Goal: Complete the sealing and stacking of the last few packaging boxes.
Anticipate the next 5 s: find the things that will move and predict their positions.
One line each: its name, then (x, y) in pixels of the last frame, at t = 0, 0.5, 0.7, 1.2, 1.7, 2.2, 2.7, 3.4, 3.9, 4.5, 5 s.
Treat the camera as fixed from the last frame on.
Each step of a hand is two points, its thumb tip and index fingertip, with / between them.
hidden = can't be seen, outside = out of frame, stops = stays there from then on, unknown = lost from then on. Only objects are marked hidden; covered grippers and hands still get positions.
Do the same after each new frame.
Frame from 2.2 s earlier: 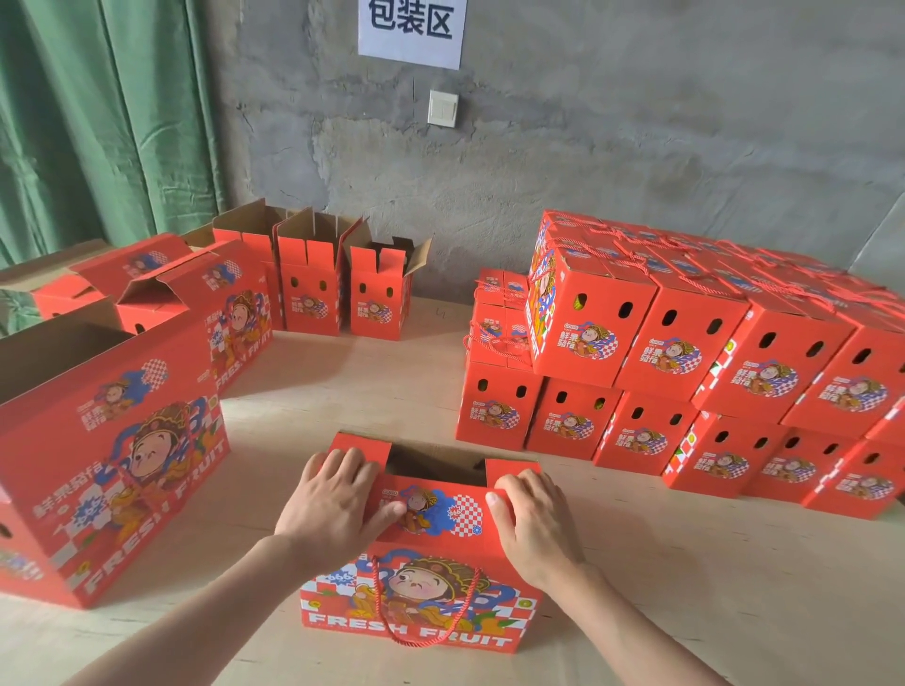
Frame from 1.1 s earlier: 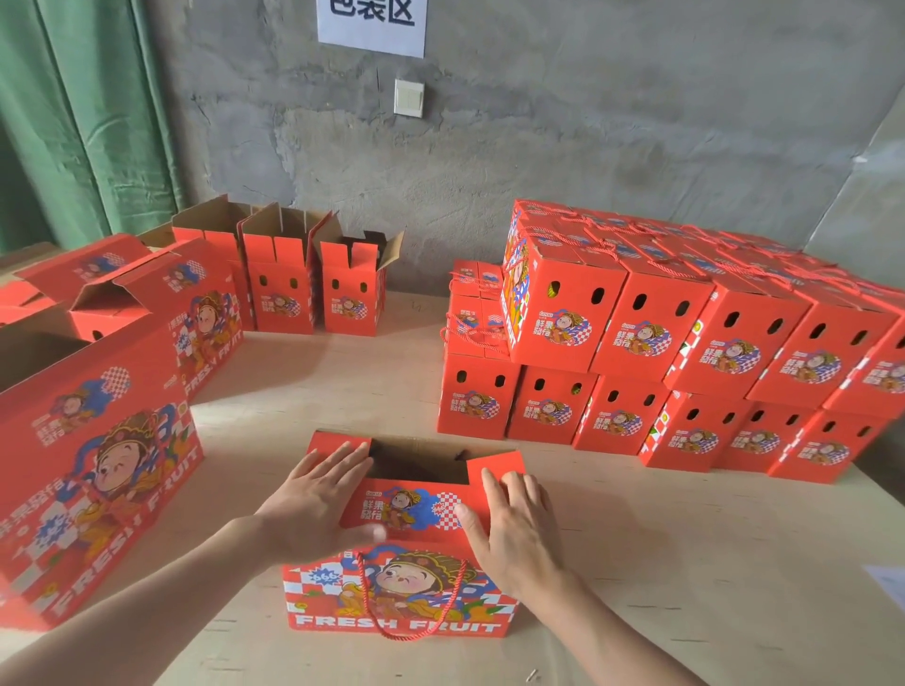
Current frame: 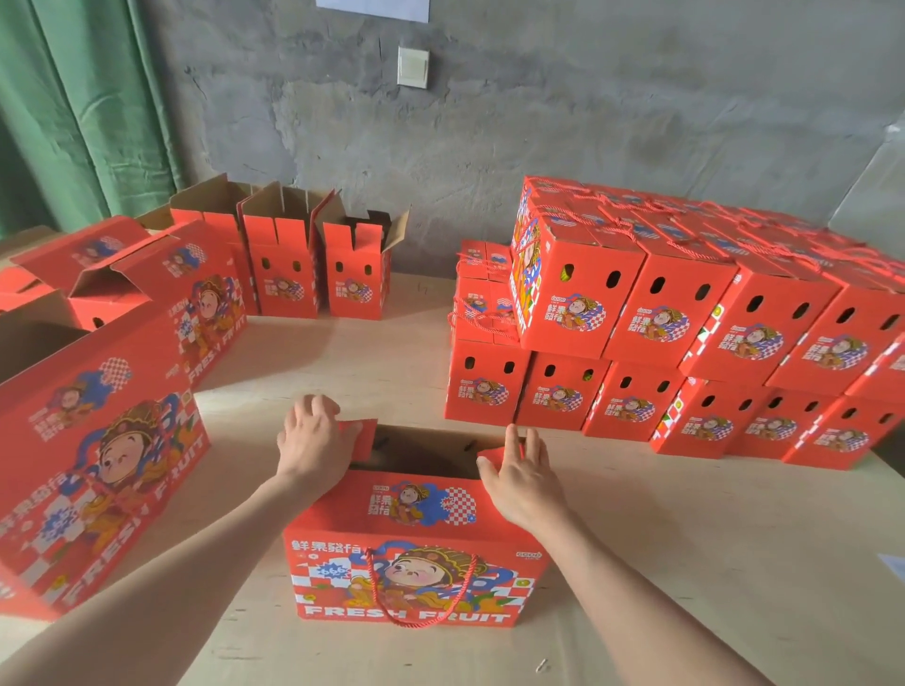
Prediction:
red fruit gift box: (413, 530) (415, 525) (414, 525) (416, 525) (413, 527) (413, 532) (417, 535) (417, 533) (416, 532) (421, 527) (412, 497)
left hand: (355, 416)/(334, 405) (349, 428)/(318, 363) (371, 389)/(341, 391) (338, 386)/(341, 397) (378, 425)/(344, 389) (412, 479)/(385, 408) (405, 472)/(400, 410) (400, 464)/(411, 414) (398, 457)/(407, 417) (401, 484)/(395, 439) (371, 435)/(372, 405)
right hand: (482, 453)/(513, 421) (474, 451)/(540, 404) (471, 448)/(551, 393) (519, 433)/(530, 409) (499, 453)/(517, 427) (465, 459)/(471, 437) (469, 474)/(449, 439) (471, 467)/(447, 436) (468, 477)/(447, 439) (488, 510)/(467, 465) (456, 476)/(442, 442)

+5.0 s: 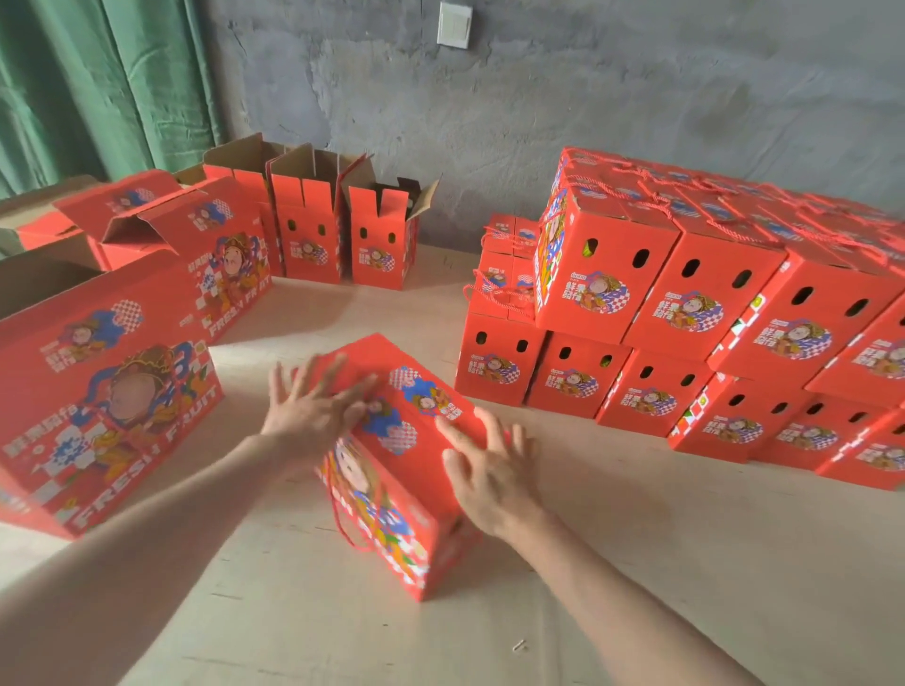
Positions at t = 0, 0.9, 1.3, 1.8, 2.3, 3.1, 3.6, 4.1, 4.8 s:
red fruit gift box: (400, 464) (388, 458) (388, 456) (378, 462) (363, 409) (384, 380) (400, 336) (408, 311) (450, 259)
left hand: (365, 398)/(371, 369) (337, 401)/(370, 443) (336, 393)/(327, 382) (342, 364)/(340, 337) (332, 379)/(316, 334) (333, 377)/(344, 359) (337, 352)/(364, 324) (345, 343)/(375, 309) (349, 243)/(360, 215)
right hand: (445, 448)/(436, 413) (447, 437)/(424, 458) (437, 388)/(434, 390) (365, 339)/(356, 347) (358, 220)/(340, 224) (377, 344)/(404, 310) (385, 358)/(376, 315) (383, 351)/(382, 303) (420, 269)/(432, 235)

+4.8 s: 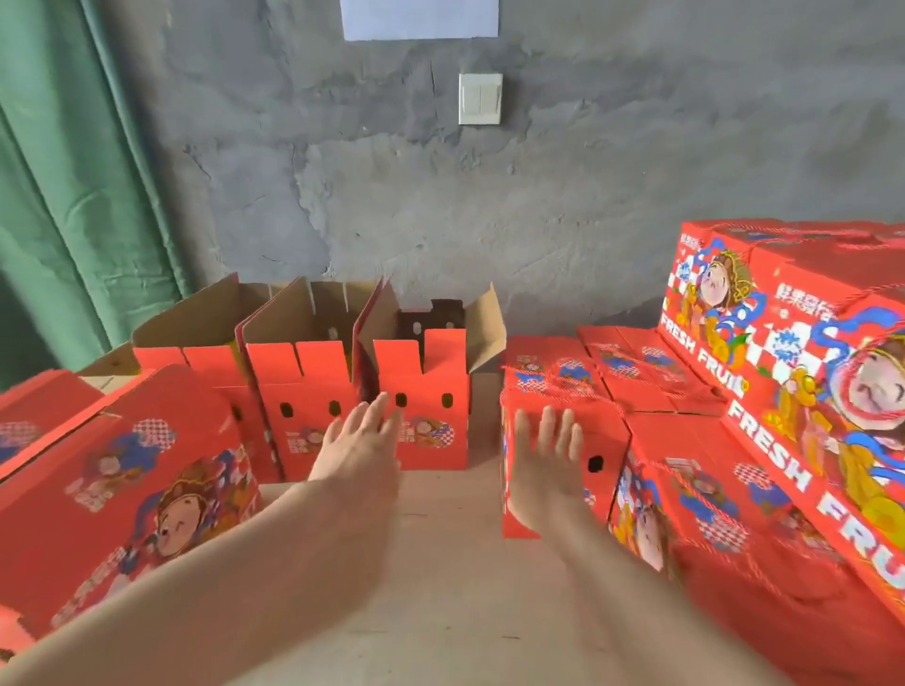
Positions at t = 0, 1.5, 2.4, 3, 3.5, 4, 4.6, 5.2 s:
red fruit gift box: (427, 385) (444, 474) hidden hidden hidden hidden hidden hidden
red fruit gift box: (311, 382) (296, 477) outside outside outside stops
left hand: (391, 452)/(401, 394) (319, 552)/(281, 539) unknown
right hand: (518, 465)/(527, 400) (456, 566)/(447, 550) unknown

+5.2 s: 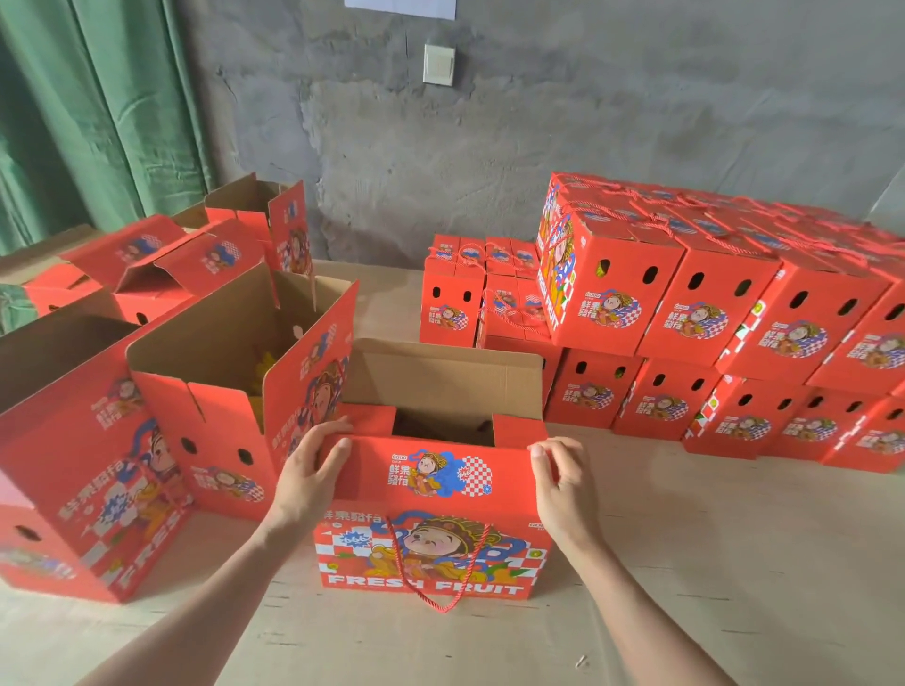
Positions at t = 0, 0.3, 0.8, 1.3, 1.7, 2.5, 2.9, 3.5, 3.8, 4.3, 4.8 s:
left hand: (345, 436)/(351, 418) (342, 432)/(355, 437) (340, 436)/(356, 443) (340, 437)/(349, 430) (345, 438)/(348, 417) (362, 435)/(355, 386) (390, 421)/(362, 419) (409, 451)/(400, 400) (406, 447)/(404, 399) (410, 442)/(407, 396) (412, 434)/(407, 397)
right hand: (540, 453)/(533, 458) (542, 456)/(534, 462) (536, 458)/(534, 465) (535, 464)/(533, 471) (525, 458)/(548, 406) (523, 457)/(534, 415) (518, 434)/(522, 436) (504, 456)/(490, 422) (504, 452)/(492, 417) (485, 447)/(475, 413) (479, 456)/(470, 417)

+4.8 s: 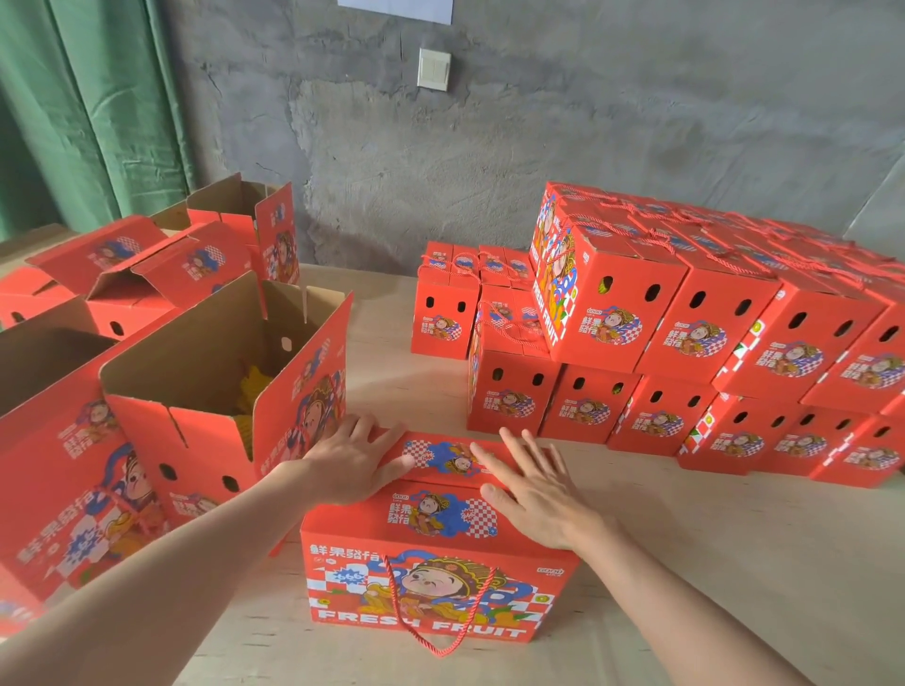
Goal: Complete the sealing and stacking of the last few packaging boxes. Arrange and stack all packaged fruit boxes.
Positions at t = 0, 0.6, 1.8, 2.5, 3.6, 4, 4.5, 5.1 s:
red fruit gift box: (438, 540) (441, 535) (436, 524) (435, 547) (424, 481) (426, 473) (430, 401) (437, 342)
red fruit gift box: (229, 413) (229, 413) (229, 413) (229, 413) (229, 413) (229, 413) (229, 413) (241, 394)
left hand: (412, 459)/(405, 417) (437, 512)/(434, 464) (374, 481)/(397, 510) (448, 445)/(423, 420) (389, 459)/(373, 419) (386, 507)/(392, 475) (376, 420)/(388, 377) (336, 428)/(329, 382)
right hand: (482, 483)/(472, 440) (510, 479)/(484, 459) (492, 492)/(468, 515) (426, 422)/(421, 432) (443, 345)/(438, 367) (438, 513)/(409, 451) (423, 452)/(402, 386) (434, 363)/(422, 324)

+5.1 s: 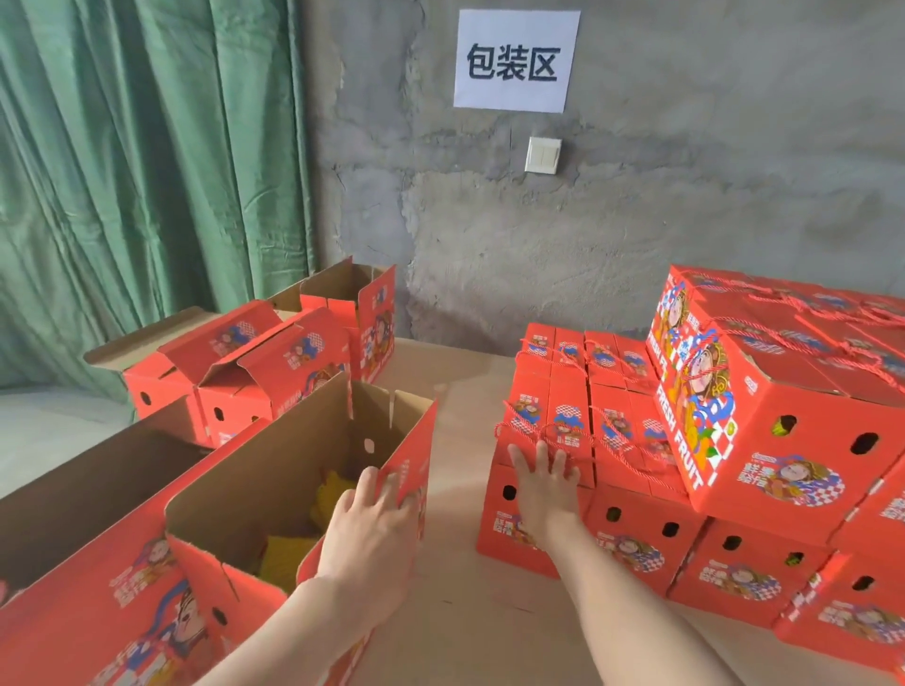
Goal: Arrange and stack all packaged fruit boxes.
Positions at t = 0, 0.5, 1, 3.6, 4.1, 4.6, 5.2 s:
red fruit gift box: (304, 537) (306, 556) (403, 630) hidden hidden outside outside
left hand: (407, 594)/(405, 524) (383, 504)/(391, 465) (292, 500)/(333, 489) unknown
right hand: (530, 492)/(518, 439) (401, 474)/(358, 440) (539, 541)/(495, 568) unknown

